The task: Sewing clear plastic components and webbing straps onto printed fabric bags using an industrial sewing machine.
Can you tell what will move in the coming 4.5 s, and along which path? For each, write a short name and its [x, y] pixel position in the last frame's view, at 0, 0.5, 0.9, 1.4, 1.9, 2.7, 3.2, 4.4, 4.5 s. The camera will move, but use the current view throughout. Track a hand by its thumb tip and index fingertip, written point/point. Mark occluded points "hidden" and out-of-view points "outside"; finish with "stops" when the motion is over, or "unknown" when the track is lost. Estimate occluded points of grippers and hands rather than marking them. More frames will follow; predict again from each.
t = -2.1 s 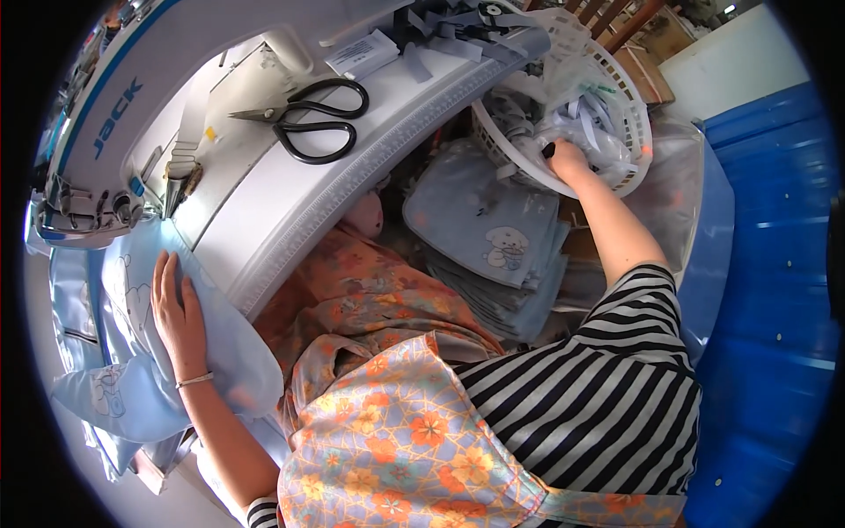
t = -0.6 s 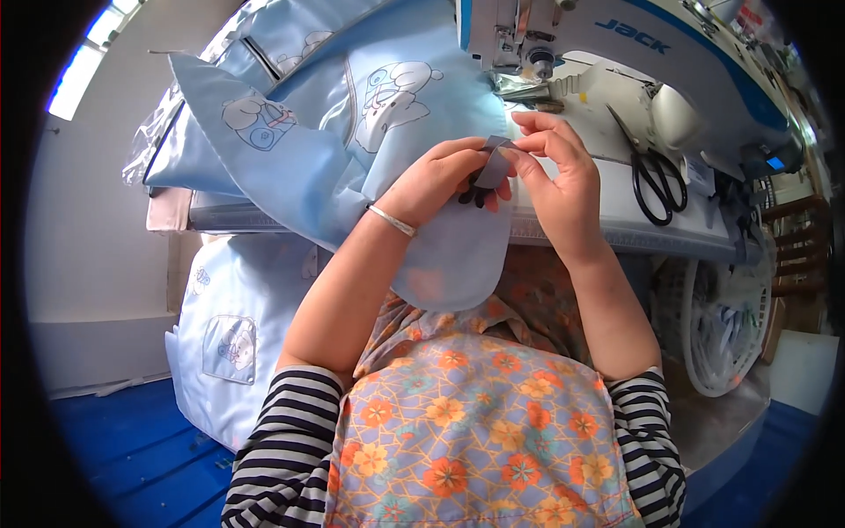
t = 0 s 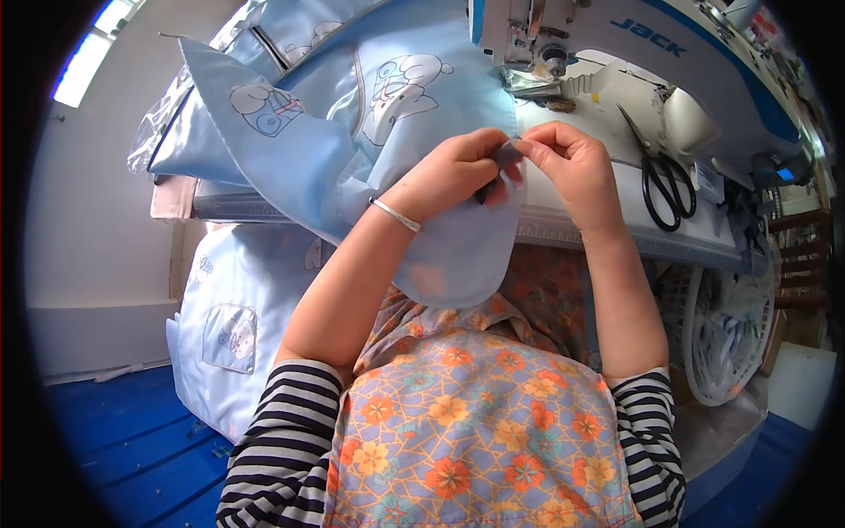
light blue printed fabric bag with clear plastic panel: [376, 145] [380, 141] [373, 134] [369, 126] [372, 127] [375, 114] [368, 104] [371, 91] [373, 92]
gray webbing strap with black buckle: [499, 165] [510, 97] [496, 89] [477, 79] [456, 70] [451, 27] stops
left hand: [502, 166]/[518, 165] [489, 94]/[493, 85] [495, 126]/[501, 114] [491, 118]/[501, 108] [487, 129]/[496, 108] [364, 238]/[379, 178] [343, 192]/[360, 162] [334, 203]/[350, 167] [337, 203]/[353, 167]
right hand: [521, 147]/[524, 147] [513, 101]/[518, 106] [520, 109]/[512, 96] [571, 88]/[564, 74] [519, 150]/[508, 137] [524, 141]/[506, 124] [523, 141]/[505, 121] [711, 184]/[714, 184] [712, 185]/[713, 185]

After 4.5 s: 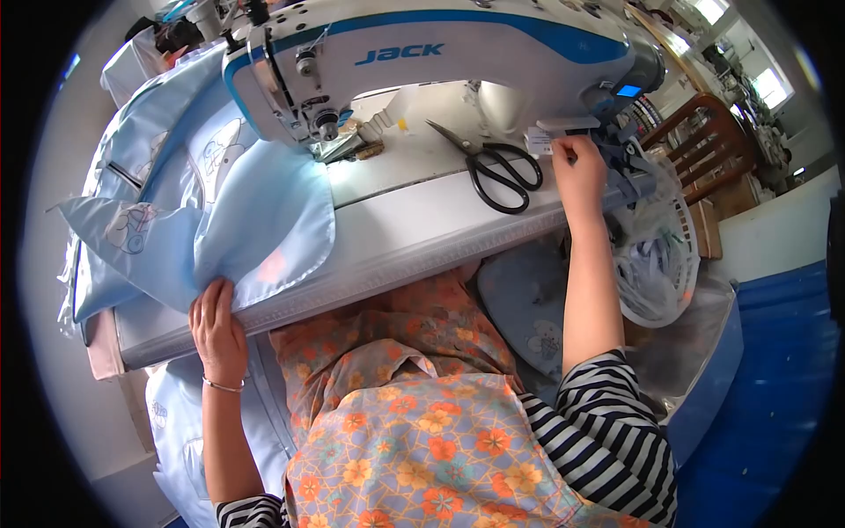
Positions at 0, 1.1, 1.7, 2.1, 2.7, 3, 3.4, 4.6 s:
light blue printed fabric bag with clear plastic panel: [220, 205] [211, 214] [212, 214] [203, 214] [198, 208] [200, 208] [199, 223] [164, 243]
small white printed label: [543, 140] [324, 168] [320, 164] [299, 166] [294, 144] hidden hidden hidden
left hand: [227, 318]/[225, 283] [315, 197]/[321, 179] [322, 196]/[324, 178] [315, 243]/[299, 200] [216, 283]/[223, 247] [220, 280]/[233, 237] [258, 313]/[259, 265] [112, 300]/[110, 289]
right hand: [555, 144]/[557, 143] [343, 177]/[332, 173] [347, 177]/[328, 165] [349, 192]/[327, 181] [349, 199]/[326, 187] [343, 199]/[320, 188] [341, 201]/[318, 186] [324, 235]/[302, 225]

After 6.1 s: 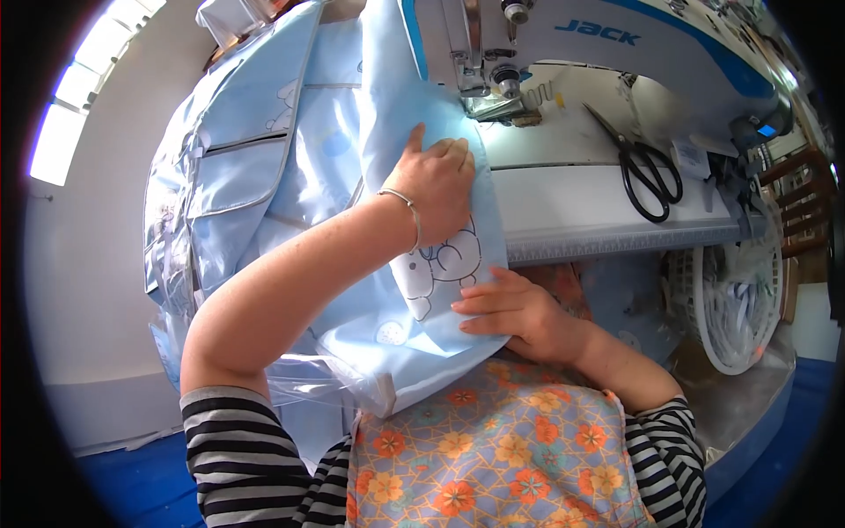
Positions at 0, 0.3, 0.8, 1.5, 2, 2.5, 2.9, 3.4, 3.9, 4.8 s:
light blue printed fabric bag with clear plastic panel: [337, 178] [334, 164] [320, 153] [305, 155] [265, 188] [300, 169] [309, 167] [296, 150] stops
left hand: [463, 199]/[470, 154] [462, 198]/[470, 159] [449, 167]/[455, 152] [449, 187]/[465, 176] [413, 167]/[433, 155] [454, 189]/[440, 161] [465, 197]/[485, 175] [449, 154]/[476, 136] [459, 140]/[476, 126] [461, 141]/[475, 127]
right hand: [491, 334]/[465, 328] [487, 301]/[456, 294] [488, 234]/[453, 227] [493, 213]/[470, 206] [385, 254]/[384, 247] [478, 312]/[476, 310] [454, 305]/[454, 300] [446, 251]/[447, 246] [466, 226]/[467, 221] [482, 206]/[483, 202]

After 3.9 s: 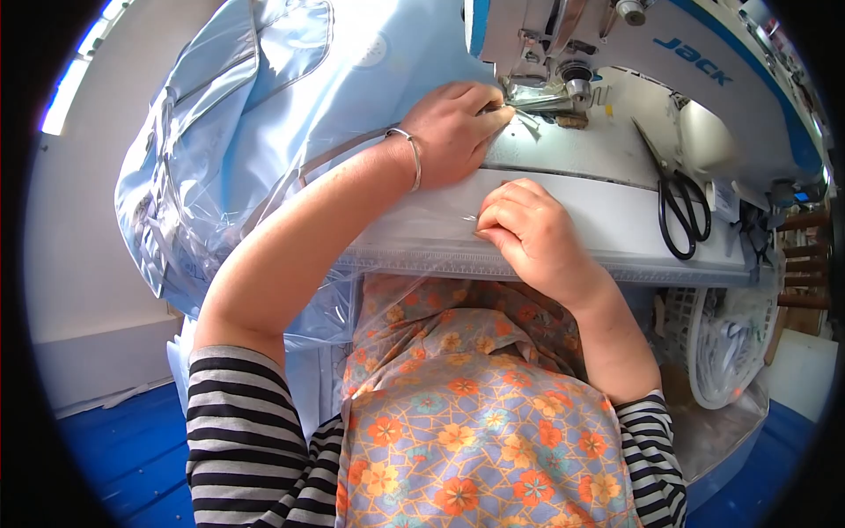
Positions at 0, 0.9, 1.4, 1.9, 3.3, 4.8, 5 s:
light blue printed fabric bag with clear plastic panel: [297, 125] [297, 126] [296, 121] [293, 113] [227, 195] [244, 195] [239, 195]
left hand: [490, 132]/[511, 118] [492, 132]/[510, 119] [491, 135]/[506, 118] [495, 134]/[511, 122] [192, 247]/[163, 265] [92, 277]/[81, 278] [81, 270]/[76, 271]
right hand: [487, 234]/[490, 231] [508, 214]/[510, 211] [507, 210]/[512, 207] [510, 207]/[514, 203] [340, 317]/[339, 317] [460, 336]/[452, 328] [468, 305]/[461, 298]

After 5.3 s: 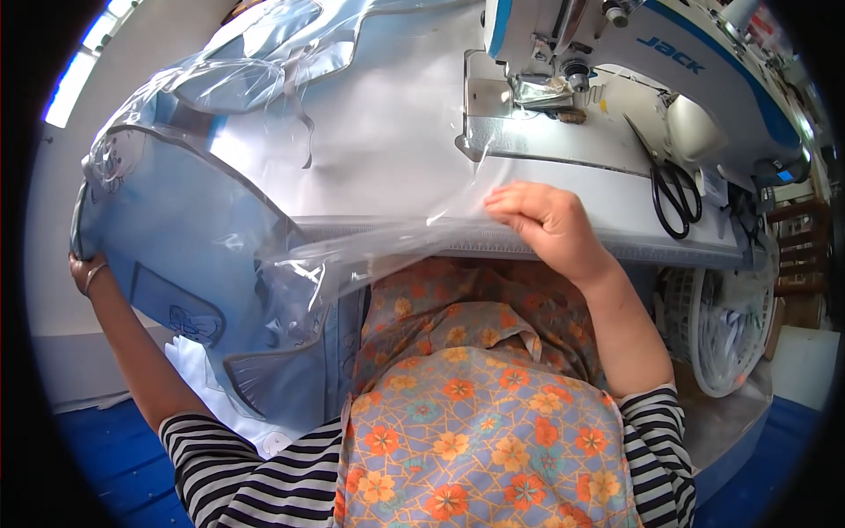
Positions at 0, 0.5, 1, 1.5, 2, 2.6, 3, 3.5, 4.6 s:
light blue printed fabric bag with clear plastic panel: [257, 185] [255, 177] [239, 204] [256, 192] [287, 215] [295, 230] [278, 228] [289, 236] [287, 184]
left hand: [93, 241]/[77, 247] [92, 215]/[79, 217] [85, 205]/[89, 194] [114, 199]/[116, 193] [107, 208]/[110, 201] [133, 191]/[145, 184] [132, 198]/[138, 192] [118, 201]/[125, 190] [112, 135]/[124, 123]
right hand: [506, 219]/[494, 211] [511, 152]/[497, 143] [368, 149]/[365, 153] [320, 268]/[322, 252] [481, 393]/[492, 391] [488, 380]/[489, 379] [503, 372]/[500, 369] [503, 371]/[500, 369] [519, 234]/[518, 230]

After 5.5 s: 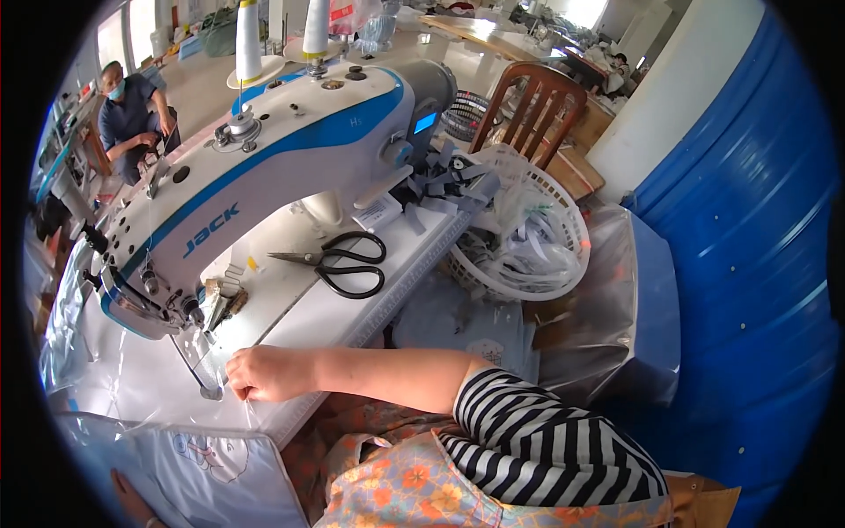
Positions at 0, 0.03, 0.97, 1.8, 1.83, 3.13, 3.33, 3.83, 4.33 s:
light blue printed fabric bag with clear plastic panel: [152, 442] [151, 442] [157, 452] [141, 486] [142, 487] [181, 493] [181, 486] [171, 480] [178, 487]
left hand: [114, 469]/[109, 467] [114, 469]/[109, 467] [123, 485]/[119, 480] [261, 442]/[251, 418] [261, 436]/[251, 412] [242, 376]/[229, 346] [244, 376]/[235, 349] [232, 361]/[217, 331] [236, 368]/[225, 340]
right hand: [251, 400]/[253, 400] [251, 400]/[252, 400] [263, 401]/[255, 400] [317, 492]/[304, 478] [314, 498]/[301, 484] [319, 519]/[309, 510] [305, 505]/[300, 504] [310, 520]/[307, 516] unknown

